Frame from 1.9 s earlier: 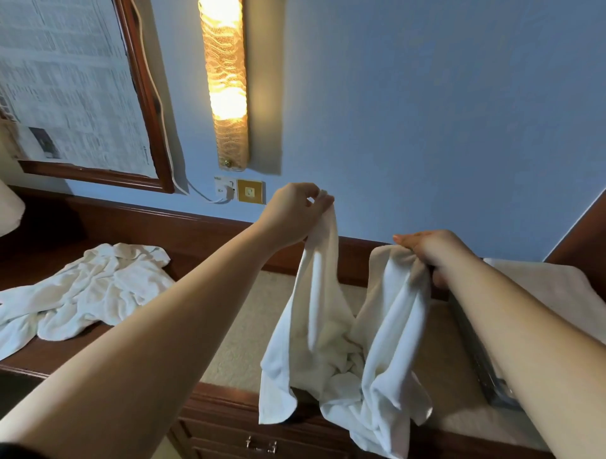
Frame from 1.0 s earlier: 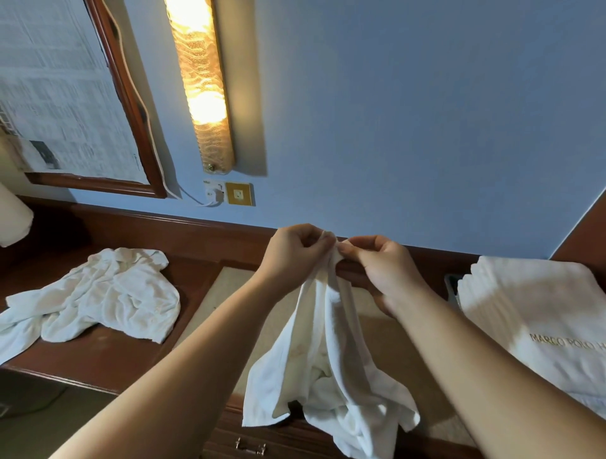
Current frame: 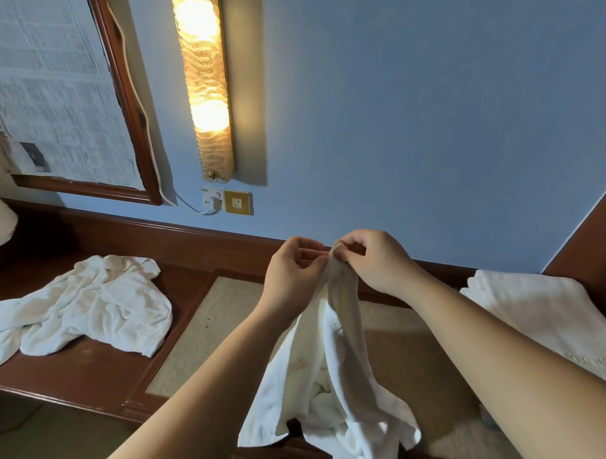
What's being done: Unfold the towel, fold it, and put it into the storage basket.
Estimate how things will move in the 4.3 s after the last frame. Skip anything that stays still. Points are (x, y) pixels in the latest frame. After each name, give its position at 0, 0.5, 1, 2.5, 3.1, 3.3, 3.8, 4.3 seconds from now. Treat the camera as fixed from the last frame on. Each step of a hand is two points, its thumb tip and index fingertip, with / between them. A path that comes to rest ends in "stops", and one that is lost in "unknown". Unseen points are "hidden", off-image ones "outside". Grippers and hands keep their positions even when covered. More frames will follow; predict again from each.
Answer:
white towel: (328, 374) (347, 303) (367, 245) (287, 308) (270, 310) (271, 326) (306, 383) outside
left hand: (325, 255)/(321, 251) (345, 214)/(332, 212) (340, 220)/(329, 234) (281, 202)/(283, 200) (270, 214)/(269, 212) (273, 236)/(273, 226) (279, 336)/(259, 340) (285, 425)/(261, 429)
right hand: (337, 246)/(334, 243) (357, 143)/(354, 146) (421, 30)/(412, 40) (319, 199)/(315, 184) (299, 235)/(327, 237) (314, 243)/(336, 252) (337, 270)/(357, 279) (397, 328)/(427, 346)

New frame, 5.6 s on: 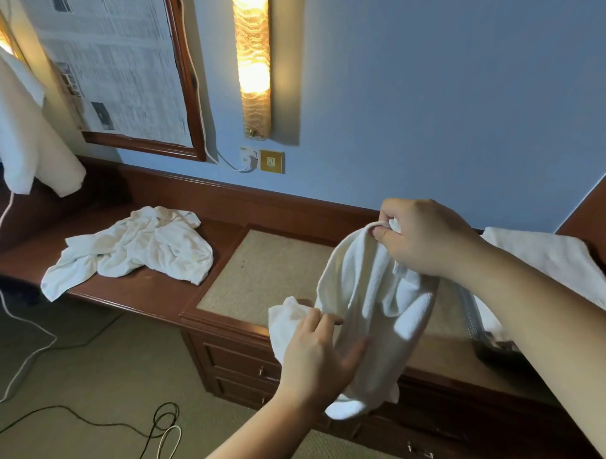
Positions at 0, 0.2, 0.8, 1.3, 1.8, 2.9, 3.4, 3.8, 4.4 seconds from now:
white towel: (365, 317) (362, 314) (366, 303) (354, 341) (332, 380) (339, 359) (341, 365) (342, 357) (339, 315)
left hand: (366, 334)/(341, 325) (346, 324)/(334, 326) (322, 338)/(299, 354) (262, 352)/(251, 355) (230, 351)/(235, 352) (275, 277)/(276, 277) (264, 255)/(270, 251) (249, 260)/(248, 259) (244, 254)/(251, 252)
right hand: (375, 226)/(391, 233) (372, 221)/(385, 227) (402, 190)/(418, 199) (398, 252)/(412, 263) (392, 349)/(400, 352) (417, 332)/(444, 346) (417, 381)/(436, 386) (451, 341)/(479, 348) (424, 296)/(434, 296)

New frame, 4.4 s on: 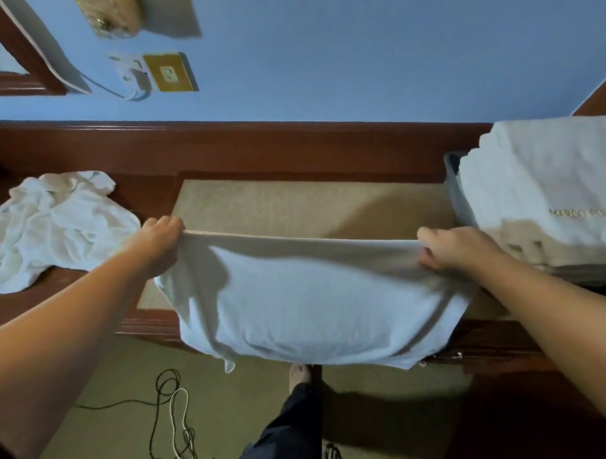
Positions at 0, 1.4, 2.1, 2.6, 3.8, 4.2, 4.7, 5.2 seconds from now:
white towel: (312, 298) (300, 238) (287, 233) (289, 245) (236, 241) (232, 248) (240, 242) (237, 247)
left hand: (164, 242)/(175, 233) (221, 169)/(201, 175) (216, 246)/(201, 254) (200, 271)/(191, 277) (164, 334)/(160, 342) (149, 357)/(140, 348) (170, 330)/(156, 332) (150, 343)/(149, 349)
right hand: (421, 248)/(434, 246) (360, 181)/(377, 167) (327, 193)/(340, 179) (324, 192)/(340, 179) (201, 250)/(191, 254) (193, 241)/(193, 237) (207, 191)/(206, 202) (202, 168)/(202, 168)

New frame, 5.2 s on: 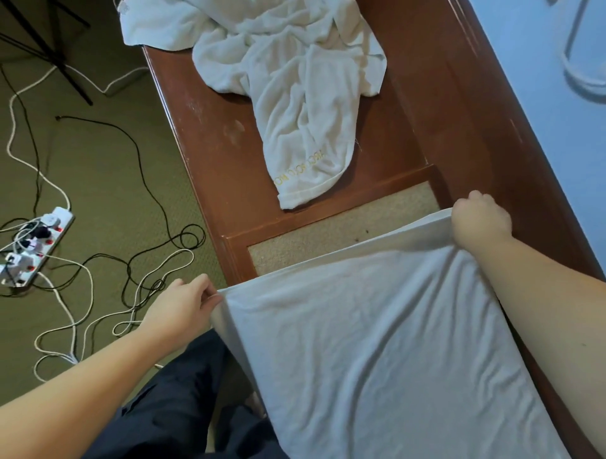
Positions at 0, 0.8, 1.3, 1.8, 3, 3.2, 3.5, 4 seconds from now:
white towel: (388, 355) (393, 386) (412, 403) (426, 418) (418, 392) (407, 386) (417, 399) outside
left hand: (220, 293)/(213, 297) (340, 406)/(353, 381) outside outside (417, 235)/(397, 212) (413, 238)/(403, 229) (424, 244)/(423, 242) (537, 331)/(539, 312)
right hand: (470, 218)/(467, 212) (504, 439)/(511, 438) outside outside (310, 251)/(322, 267) (301, 263)/(318, 278) (260, 296)/(283, 296) outside

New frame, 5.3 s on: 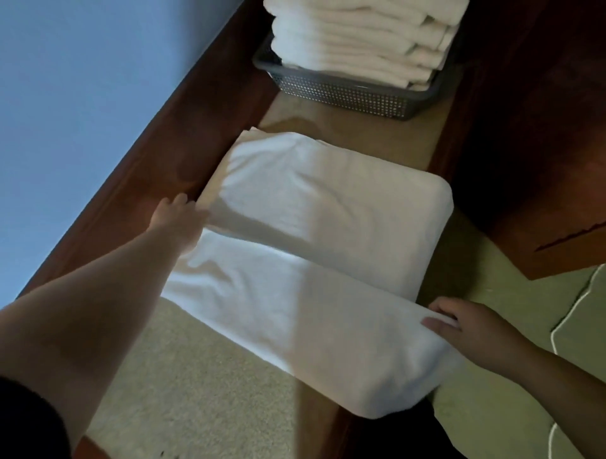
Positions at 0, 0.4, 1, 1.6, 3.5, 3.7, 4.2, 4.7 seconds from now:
white towel: (317, 265) (310, 258) (310, 255) (312, 248) (298, 296) (294, 297) (296, 295) (291, 290)
left hand: (194, 224)/(204, 214) (182, 207)/(187, 204) (238, 221)/(254, 207) (271, 218)/(272, 217) (164, 259)/(166, 243) (187, 278)/(172, 264) (177, 269)/(170, 253) (226, 276)/(218, 288)
right hand: (421, 320)/(431, 326) (429, 291)/(438, 307) (425, 298)/(421, 282) (403, 271)/(408, 273) (460, 426)/(447, 399) (461, 448)/(445, 421) (448, 436)/(448, 434) (444, 397)/(426, 376)

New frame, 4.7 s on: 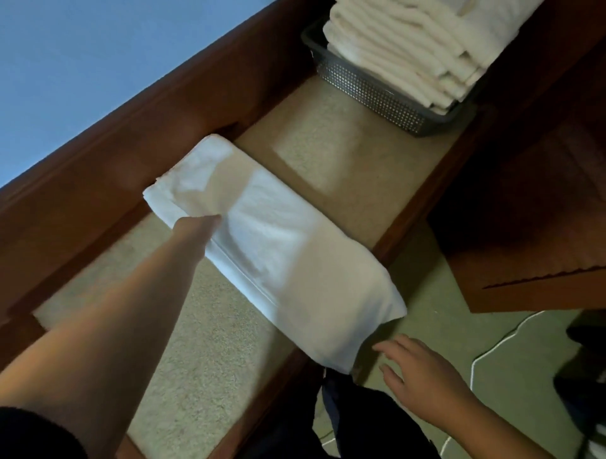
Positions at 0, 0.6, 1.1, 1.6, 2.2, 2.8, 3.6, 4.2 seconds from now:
white towel: (275, 251) (287, 252) (291, 256) (311, 267) (329, 267) (262, 197) (239, 209) (235, 207)
left hand: (222, 219)/(209, 229) (295, 319)/(296, 332) (353, 364)/(338, 376) (371, 357)/(356, 364) (292, 354)/(308, 328) (203, 198)/(193, 203) (155, 187)/(154, 199) (190, 177)/(174, 169)
right hand: (380, 362)/(371, 345) (383, 292)/(386, 285) (389, 304)/(391, 297) (415, 319)/(403, 306) (412, 251)/(395, 245) (291, 135)/(289, 132) (217, 141)/(228, 146) (212, 165)/(204, 144)

